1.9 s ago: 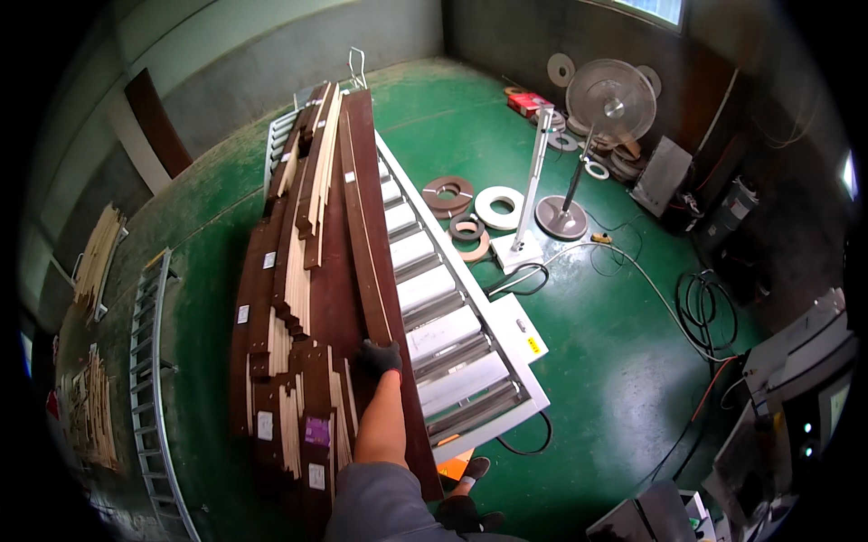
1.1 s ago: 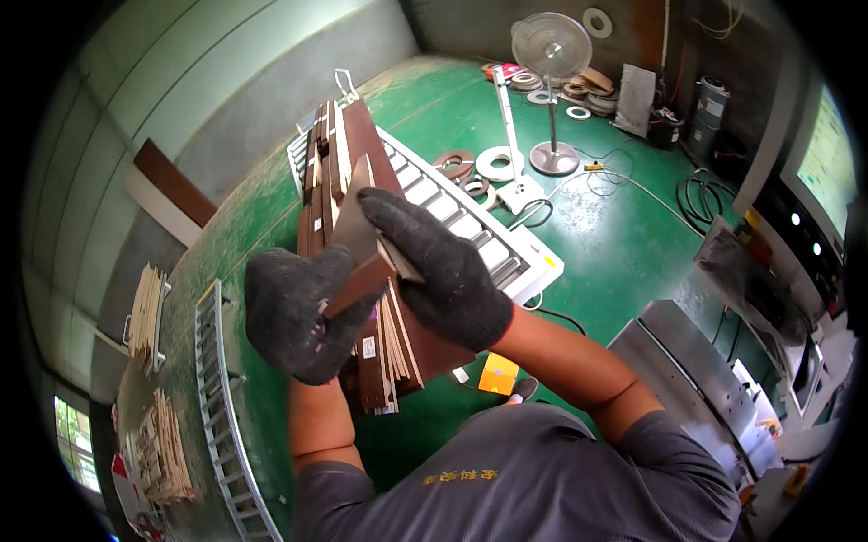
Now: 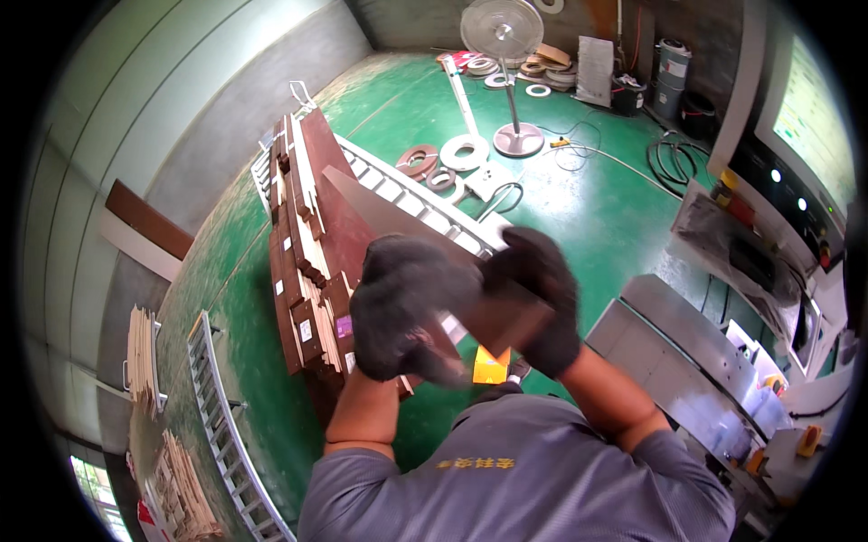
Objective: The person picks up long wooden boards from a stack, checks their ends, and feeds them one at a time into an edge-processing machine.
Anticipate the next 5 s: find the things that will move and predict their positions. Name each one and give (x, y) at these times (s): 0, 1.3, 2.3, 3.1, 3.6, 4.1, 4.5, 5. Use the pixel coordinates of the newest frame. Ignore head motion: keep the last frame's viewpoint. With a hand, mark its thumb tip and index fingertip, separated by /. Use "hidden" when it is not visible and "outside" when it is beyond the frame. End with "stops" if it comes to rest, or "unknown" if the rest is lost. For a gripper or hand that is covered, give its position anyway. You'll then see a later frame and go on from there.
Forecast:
long brown wooden board: (414, 240) (614, 322) (668, 352) (675, 361) (691, 372) (688, 374) (707, 392) (731, 422)
thin metal scraper blade: hidden hidden hidden (658, 415) (627, 399) (633, 402) (669, 424) hidden
left hand: (437, 301)/(422, 247) (481, 218)/(473, 215) (553, 264)/(555, 283) (532, 276)/(528, 285) (577, 309)/(575, 317) (584, 299)/(585, 318) (546, 339)/(554, 342) (561, 333)/(563, 341)
right hand: (497, 298)/(500, 241) (662, 367)/(678, 390) (726, 421)/(725, 431) (704, 397)/(716, 410) (680, 377)/(691, 388) (679, 373)/(692, 402) (715, 417)/(716, 433) (673, 385)/(694, 394)

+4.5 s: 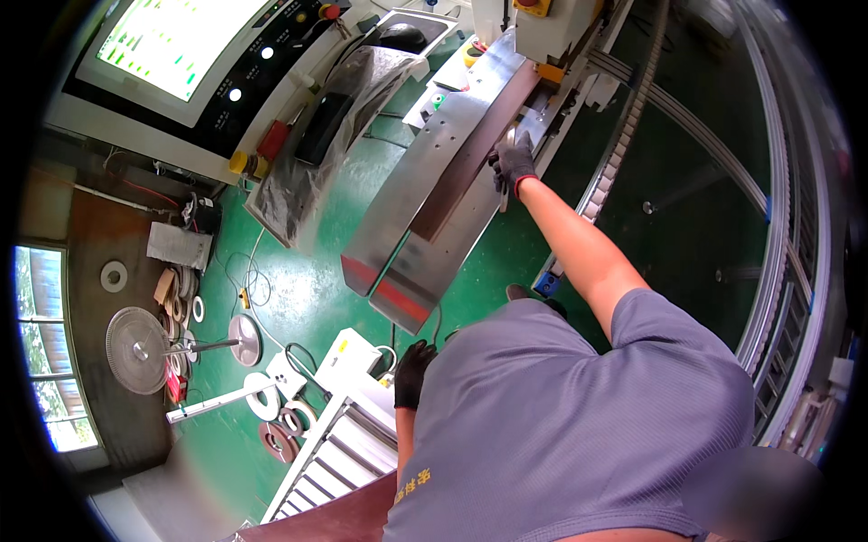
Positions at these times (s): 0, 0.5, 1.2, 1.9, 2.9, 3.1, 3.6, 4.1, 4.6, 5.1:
long brown wooden board: (469, 156) (503, 116) hidden hidden hidden hidden hidden hidden hidden hidden
thin metal scraper blade: (506, 196) hidden hidden (471, 307) (310, 426) hidden hidden hidden hidden hidden
left hand: (423, 357)/(426, 346) (415, 340)/(424, 336) (446, 350)/(445, 350) (425, 432)/(428, 431) outside/(379, 530) outside outside/(381, 541) (339, 536)/(344, 538) outside outside
right hand: (496, 141)/(516, 131) (461, 205)/(472, 172) (483, 160)/(482, 158) (421, 334)/(421, 334) (308, 453)/(306, 446) (305, 454)/(304, 444) (307, 452)/(308, 442) stops

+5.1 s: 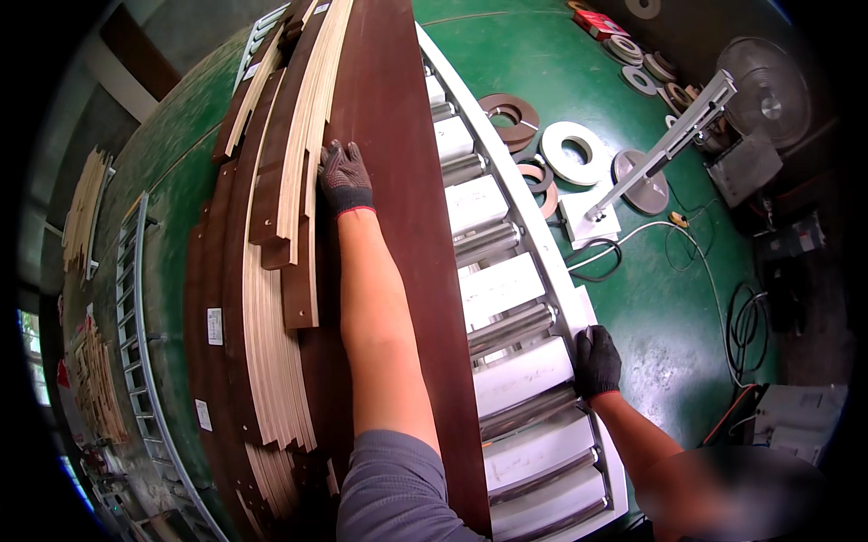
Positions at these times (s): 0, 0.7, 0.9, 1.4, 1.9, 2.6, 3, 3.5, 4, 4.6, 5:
long brown wooden board: (283, 115) (283, 115) (283, 115) (283, 115) (308, 62) (312, 55) (323, 17) (329, 12) (332, 3) (343, 78) (388, 341)
small stack of long brown boards: (301, 183) (301, 183) (301, 183) (301, 183) (329, 127) (330, 110) (337, 65) (339, 57) (343, 49) (376, 157) (422, 332)
left hand: (335, 146)/(322, 143) (342, 115)/(343, 108) (349, 111)/(351, 103) (400, 142)/(378, 124) (340, 243)/(302, 222) (341, 201)/(307, 186) (349, 145)/(304, 134) (348, 111)/(304, 103) (342, 114)/(316, 108) (405, 267)/(359, 255) (456, 439)/(404, 442)
right hand: (584, 336)/(591, 333) (590, 341)/(595, 340) (589, 340)/(594, 339) (590, 334)/(595, 332) (580, 329)/(586, 333) (579, 330)/(585, 332) (583, 335)/(588, 339) (583, 345)/(590, 344) (583, 346)/(590, 345) (573, 326)/(580, 329) (574, 316)/(584, 306)

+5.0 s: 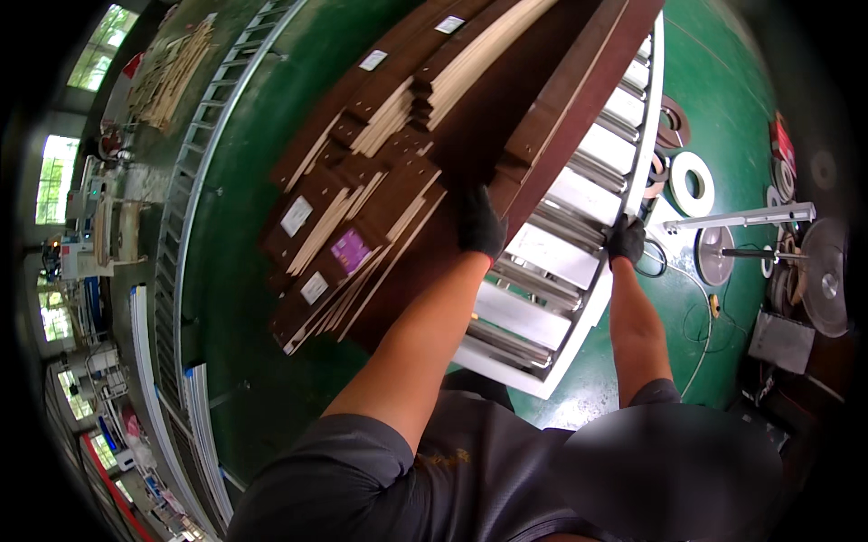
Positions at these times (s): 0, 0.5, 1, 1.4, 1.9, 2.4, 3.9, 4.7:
long brown wooden board: (563, 84) (503, 142) (512, 134) (420, 202) (382, 377) (350, 401) outside (424, 505)
small stack of long brown boards: (553, 122) (505, 173) (496, 166) stops
thin metal scraper blade: hidden (524, 287) hidden hidden hidden hidden outside hidden
left hand: (503, 212)/(476, 180) (411, 324)/(387, 295) (407, 319)/(410, 312) (337, 370)/(351, 358) (319, 430)/(336, 419) (323, 451)/(339, 440) outside (568, 328)/(573, 299)
right hand: (626, 213)/(632, 221) (515, 288)/(529, 271) (411, 327)/(439, 305) (351, 368)/(375, 348) (335, 422)/(364, 407) (344, 441)/(370, 423) outside outside

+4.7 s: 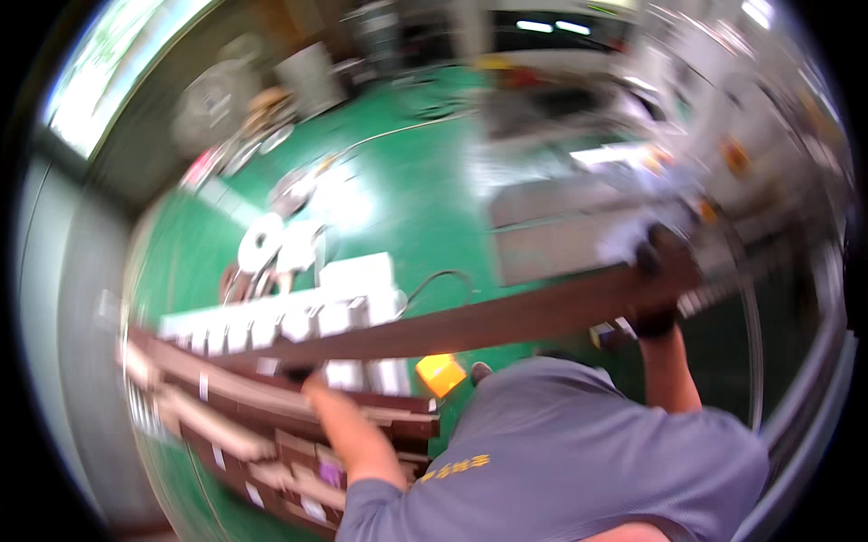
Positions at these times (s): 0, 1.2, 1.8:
long brown wooden board: (468, 325) (534, 235) (569, 218)
left hand: (303, 323)/(297, 327) (392, 267)/(404, 271) (475, 238)/(497, 253)
right hand: (632, 259)/(633, 245) (591, 232)/(611, 222) (635, 223)/(637, 225)

